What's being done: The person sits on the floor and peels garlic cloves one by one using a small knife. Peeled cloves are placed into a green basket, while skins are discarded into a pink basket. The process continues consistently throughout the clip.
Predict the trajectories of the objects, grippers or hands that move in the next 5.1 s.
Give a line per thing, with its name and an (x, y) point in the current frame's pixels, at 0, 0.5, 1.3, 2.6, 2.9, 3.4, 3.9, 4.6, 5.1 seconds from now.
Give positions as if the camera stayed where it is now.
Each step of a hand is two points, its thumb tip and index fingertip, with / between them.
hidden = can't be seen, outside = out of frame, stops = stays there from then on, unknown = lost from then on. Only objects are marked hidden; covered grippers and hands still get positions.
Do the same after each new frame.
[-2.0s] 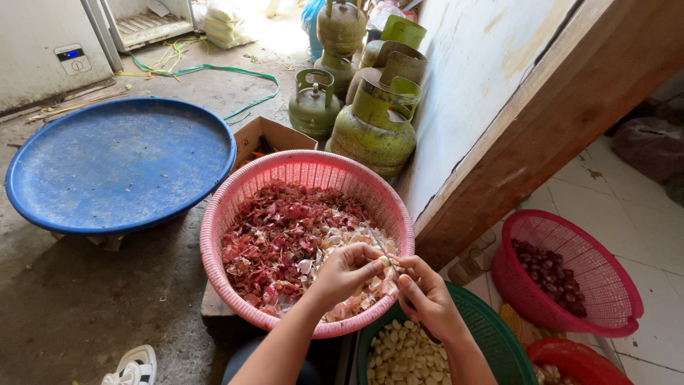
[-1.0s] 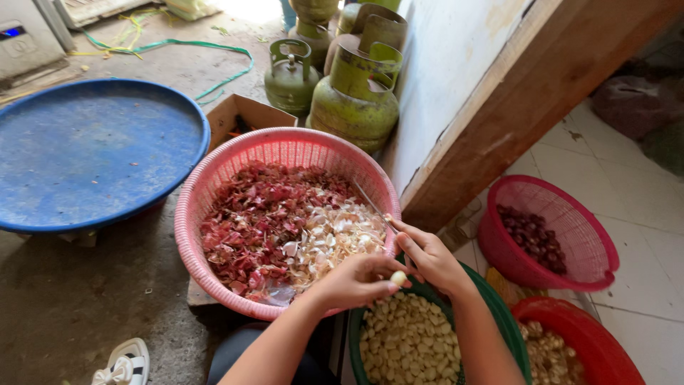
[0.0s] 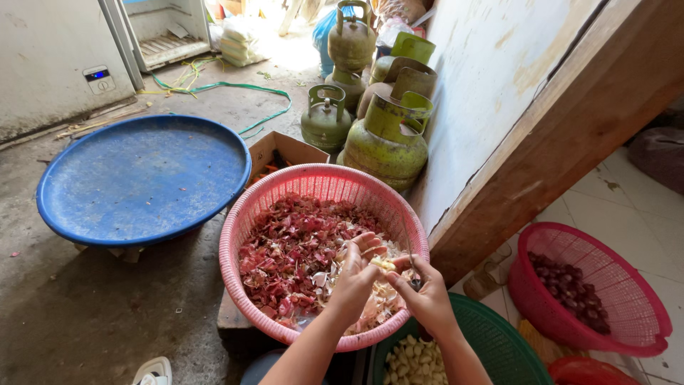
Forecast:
small knife with dark handle: (414, 273) (412, 268) (414, 273) (395, 277) (392, 277) (389, 276) (393, 282) (416, 284) (395, 280)
partial garlic bulb: (382, 265) (381, 265) (373, 278) hidden hidden hidden hidden hidden hidden
garlic clove: hidden hidden (387, 267) (379, 256) (382, 259) (377, 263) (383, 265) (381, 263) (382, 272)
left hand: (377, 265)/(374, 239) (361, 251)/(381, 241) (376, 258)/(384, 248) (376, 257)/(381, 254) (376, 259)/(380, 258) (375, 256)/(380, 259) (378, 260)/(383, 261) (387, 273)/(390, 260) (387, 273)/(392, 261)
right hand: (388, 274)/(390, 266) (384, 275)/(390, 266) (397, 268)/(386, 264) (393, 286)/(392, 250) (391, 289)/(389, 255) (387, 286)/(388, 259) (398, 283)/(392, 263) (419, 273)/(407, 256) (398, 289)/(389, 262)

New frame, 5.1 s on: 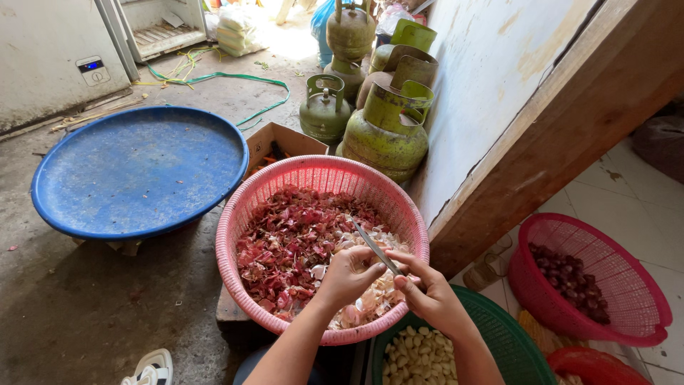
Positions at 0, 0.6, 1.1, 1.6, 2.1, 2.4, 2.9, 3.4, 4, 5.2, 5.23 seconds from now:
small knife with dark handle: (394, 271) (404, 268) (429, 255) (426, 262) (397, 269) (401, 258) (421, 259) (422, 261) (412, 262) (410, 278) (413, 281)
partial garlic bulb: hidden hidden hidden (377, 277) (378, 272) (379, 268) (369, 265) (371, 268) (365, 265) (381, 277) (384, 280)
garlic clove: (382, 263) (383, 257) (416, 291) hidden hidden hidden hidden hidden hidden hidden hidden
garlic clove: hidden hidden hidden hidden hidden (387, 259) (393, 254) (401, 261) (388, 250) (405, 272) (408, 275)
left hand: (386, 264)/(391, 252) (386, 264)/(386, 255) (416, 303)/(415, 295) (364, 244)/(387, 240) (376, 256)/(376, 228) (377, 258)/(379, 229) (394, 261)/(392, 253) (395, 268)/(396, 267) (388, 257)/(390, 249) (403, 271)/(403, 271) (408, 275)/(408, 275)
right hand: (397, 280)/(388, 253) (410, 275)/(396, 253) (433, 269)/(426, 246) (409, 278)/(413, 272) (378, 278)/(379, 261) (391, 265)/(392, 263) (404, 260)/(394, 254) (409, 258)/(402, 254) (402, 267)/(405, 238) (409, 285)/(408, 269) (415, 290)/(413, 274)

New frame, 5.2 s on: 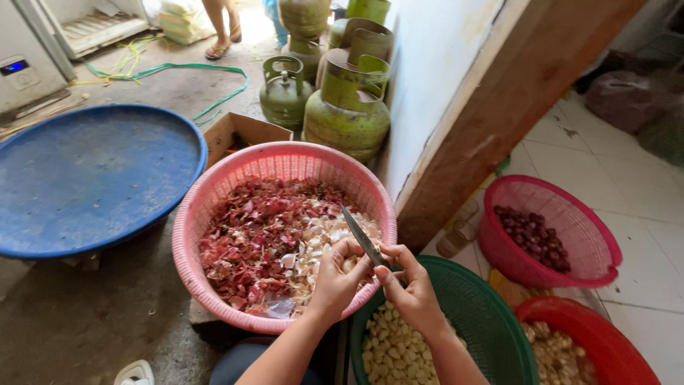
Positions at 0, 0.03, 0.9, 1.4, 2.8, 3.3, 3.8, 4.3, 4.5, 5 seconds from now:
small knife with dark handle: (378, 261) (381, 263) outside outside outside outside outside (509, 373) (486, 328) (408, 251)
partial garlic bulb: (349, 263) (353, 265) (500, 384) outside outside outside outside (454, 352) (433, 343) (383, 321)
garlic clove: (373, 256) (376, 258) outside outside outside outside outside (480, 356) (426, 304) (405, 328)
left hand: (370, 254)/(371, 254) (375, 258)/(376, 258) outside outside outside outside outside (478, 353)/(487, 343) (421, 303)/(427, 292) (403, 321)/(408, 304)
right hand: (377, 268)/(376, 252) (383, 272)/(381, 256) outside outside outside outside outside (519, 384)/(501, 354) (495, 335)/(477, 301) (387, 248)/(382, 231)

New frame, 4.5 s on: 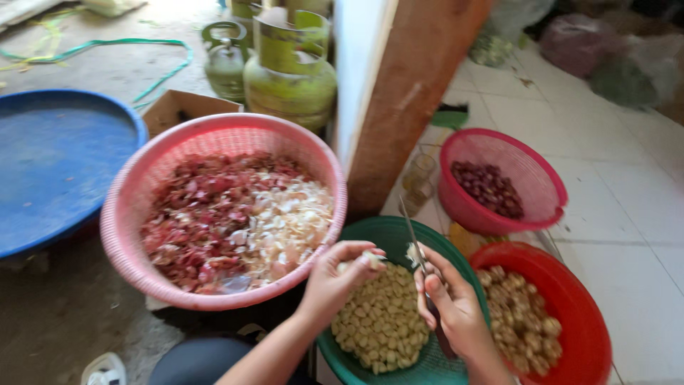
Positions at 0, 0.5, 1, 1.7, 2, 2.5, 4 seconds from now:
small knife with dark handle: (425, 274) (349, 211) (342, 223) (293, 216) (298, 221) (296, 222) (272, 223)
partial garlic bulb: (383, 296) (333, 282) (297, 260) (248, 229) (262, 230) (253, 232) hidden
garlic clove: (372, 260) (355, 286) hidden hidden hidden hidden hidden
left hand: (366, 259)/(373, 248) (352, 279)/(357, 263) (274, 240)/(288, 229) (265, 217)/(268, 208) (268, 212)/(269, 211) (259, 211)/(269, 199) (264, 206)/(273, 205)
right hand: (432, 279)/(417, 250) (326, 210)/(324, 194) (320, 229)/(324, 225) (272, 225)/(277, 216) (278, 229)/(284, 221) (278, 227)/(281, 228) (272, 237)/(275, 215)

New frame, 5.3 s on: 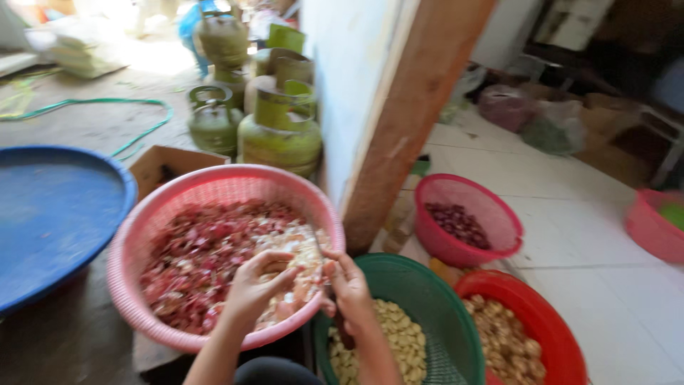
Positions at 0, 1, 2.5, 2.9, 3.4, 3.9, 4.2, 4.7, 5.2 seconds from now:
small knife with dark handle: (328, 283) (305, 294) (352, 279) (427, 277) (392, 261) (288, 265) (275, 272) (278, 296) (386, 316)
partial garlic bulb: hidden (262, 276) hidden (368, 311) (260, 317) (126, 323) (158, 307) (247, 303) (325, 325)
garlic clove: (298, 267) (291, 265) (292, 275) (390, 315) hidden hidden hidden hidden hidden
left hand: (293, 273)/(292, 261) (288, 269)/(286, 264) (289, 277)/(293, 269) (389, 313)/(387, 304) (290, 277)/(292, 272) (106, 305)/(111, 291) (160, 306)/(153, 280) (249, 315)/(244, 278) (377, 336)/(383, 307)
right hand: (331, 264)/(321, 253) (308, 282)/(295, 264) (357, 267)/(343, 251) (433, 268)/(412, 248) (378, 269)/(369, 263) (283, 289)/(279, 265) (269, 293)/(268, 268) (254, 316)/(252, 289) (379, 326)/(375, 317)

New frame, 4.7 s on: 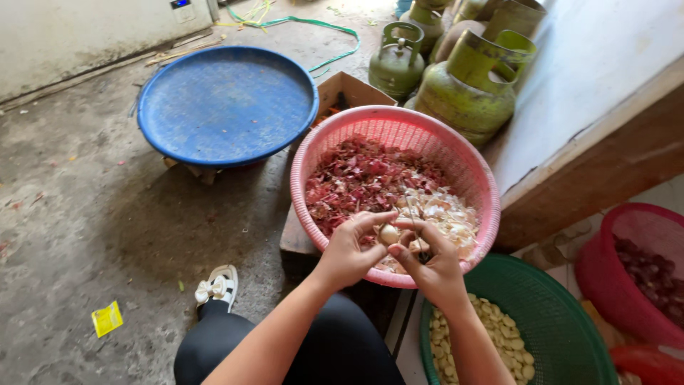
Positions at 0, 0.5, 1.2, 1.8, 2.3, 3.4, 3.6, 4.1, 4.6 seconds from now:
small knife with dark handle: (420, 242) (520, 318) outside outside outside outside (561, 350) (510, 278) (432, 235)
partial garlic bulb: (389, 234) (450, 291) (535, 369) (530, 368) hidden (522, 345) (496, 320) (431, 258) (413, 245)
garlic clove: hidden hidden outside (566, 382) (561, 376) (552, 363) (535, 326) (457, 261) (414, 220)
left hand: (387, 246)/(395, 212) (507, 332)/(528, 309) outside/(558, 384) outside/(557, 373) (559, 378)/(554, 376) (549, 359)/(554, 360) (531, 317)/(541, 322) (459, 267)/(468, 254) (412, 223)/(414, 210)
right hand: (393, 248)/(398, 225) (508, 323)/(505, 312) outside/(568, 367) outside/(577, 379) outside/(565, 381) outside/(566, 381) (587, 370)/(555, 355) (528, 263)/(506, 256) (437, 231)/(431, 225)

